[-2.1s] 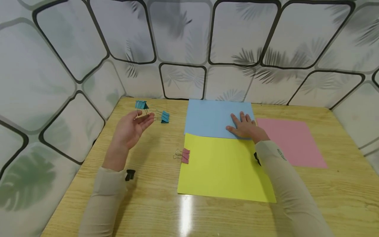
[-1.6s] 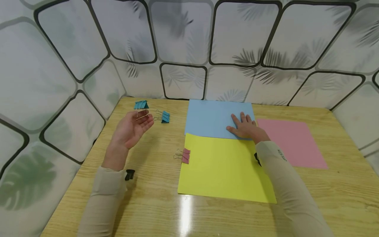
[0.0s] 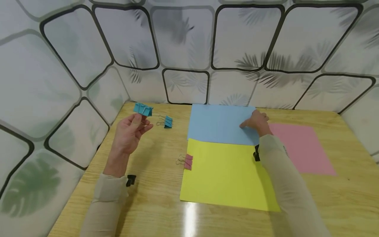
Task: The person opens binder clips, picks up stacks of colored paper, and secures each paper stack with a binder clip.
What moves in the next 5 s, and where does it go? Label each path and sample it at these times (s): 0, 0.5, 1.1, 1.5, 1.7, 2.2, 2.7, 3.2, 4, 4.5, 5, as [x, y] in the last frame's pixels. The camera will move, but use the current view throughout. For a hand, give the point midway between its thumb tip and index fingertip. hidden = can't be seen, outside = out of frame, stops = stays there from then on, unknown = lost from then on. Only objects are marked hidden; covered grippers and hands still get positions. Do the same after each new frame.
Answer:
teal binder clip: [143, 110] [144, 111] [143, 111] [144, 112] [144, 112] [144, 112] [145, 112] [144, 112] [140, 119] [141, 127] [146, 128]
blue paper stack: [224, 124] [224, 124] [224, 124] [225, 123] [227, 122] [230, 117] [233, 121] [238, 114] [241, 111] [241, 112] [238, 110]
left hand: [144, 115] [144, 116] [143, 117] [144, 117] [145, 117] [144, 116] [144, 117] [145, 117] [143, 119] [141, 122] [142, 124]
right hand: [247, 119] [248, 119] [250, 119] [253, 117] [253, 113] [257, 109] [260, 112] [268, 110] [274, 112] stops

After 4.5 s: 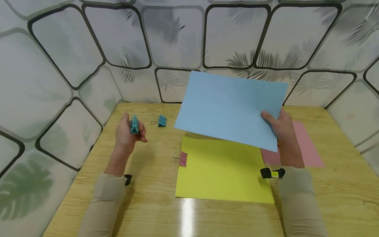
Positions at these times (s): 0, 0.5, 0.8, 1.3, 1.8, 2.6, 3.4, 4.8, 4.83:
teal binder clip: [134, 125] [139, 125] [143, 123] [147, 122] [156, 122] [163, 126] stops
blue paper stack: [232, 108] [229, 106] [228, 109] [226, 113] [225, 115] [222, 122] stops
left hand: [134, 120] [135, 122] [137, 121] [141, 119] [151, 118] [155, 124] [159, 127] stops
right hand: [264, 107] [264, 108] [263, 109] [261, 110] [260, 110] [255, 112] stops

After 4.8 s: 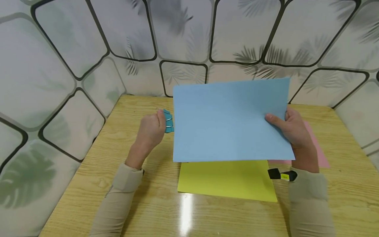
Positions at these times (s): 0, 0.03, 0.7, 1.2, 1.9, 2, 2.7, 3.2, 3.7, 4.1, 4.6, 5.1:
teal binder clip: [169, 123] [169, 123] [172, 126] [172, 127] [175, 130] [174, 131] [178, 122] [179, 119] [178, 118] [179, 116] [175, 115] [171, 108]
blue paper stack: [231, 120] [231, 120] [224, 124] [223, 124] [227, 124] [226, 125] [230, 122] [233, 120] [232, 119] [231, 119] [228, 118] [224, 113]
left hand: [161, 121] [161, 121] [164, 123] [165, 124] [166, 130] [167, 132] [170, 126] [170, 123] [169, 121] [171, 118] [169, 115] [165, 107]
right hand: [266, 111] [266, 111] [258, 112] [256, 111] [260, 112] [260, 112] [266, 112] [270, 111] [269, 110] [267, 110] [269, 112] [266, 107]

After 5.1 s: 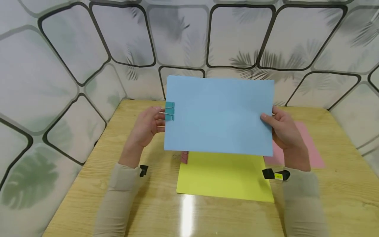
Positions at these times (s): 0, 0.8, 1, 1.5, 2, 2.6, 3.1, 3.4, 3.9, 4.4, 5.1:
teal binder clip: [169, 111] [176, 103] [177, 103] [180, 106] [182, 107] [184, 107] [183, 105] [183, 105] [187, 106] stops
blue paper stack: [220, 115] [220, 108] [221, 109] [222, 110] [223, 110] [222, 110] [221, 111] stops
left hand: [163, 110] [172, 100] [173, 102] [176, 105] [179, 107] [181, 108] [180, 109] [180, 108] [185, 112] stops
right hand: [260, 110] [258, 108] [258, 108] [258, 108] [258, 108] [257, 109] [257, 114] [251, 120] [249, 119] [249, 118] [248, 116]

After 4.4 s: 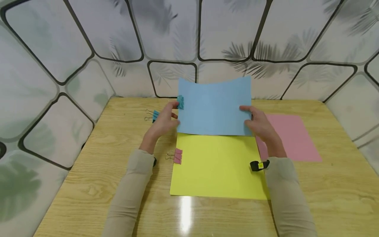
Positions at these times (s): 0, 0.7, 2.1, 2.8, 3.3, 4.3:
teal binder clip: [181, 103] [181, 104] [183, 111] stops
blue paper stack: [214, 109] [214, 110] [215, 116] stops
left hand: [179, 111] [178, 110] [184, 124] [178, 122] [178, 123] [178, 128]
right hand: [243, 115] [243, 112] [239, 120] [241, 118] [244, 116] [279, 129]

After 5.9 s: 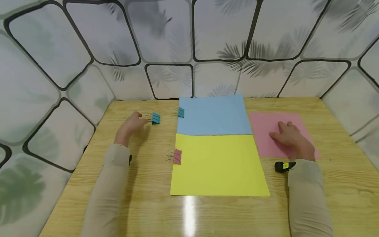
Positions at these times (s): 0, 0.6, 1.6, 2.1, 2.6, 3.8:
teal binder clip: [156, 118] [159, 118] [162, 117] [163, 118] [154, 106] [154, 123]
left hand: [144, 116] [150, 116] [155, 118] [154, 112] [143, 107] [151, 111]

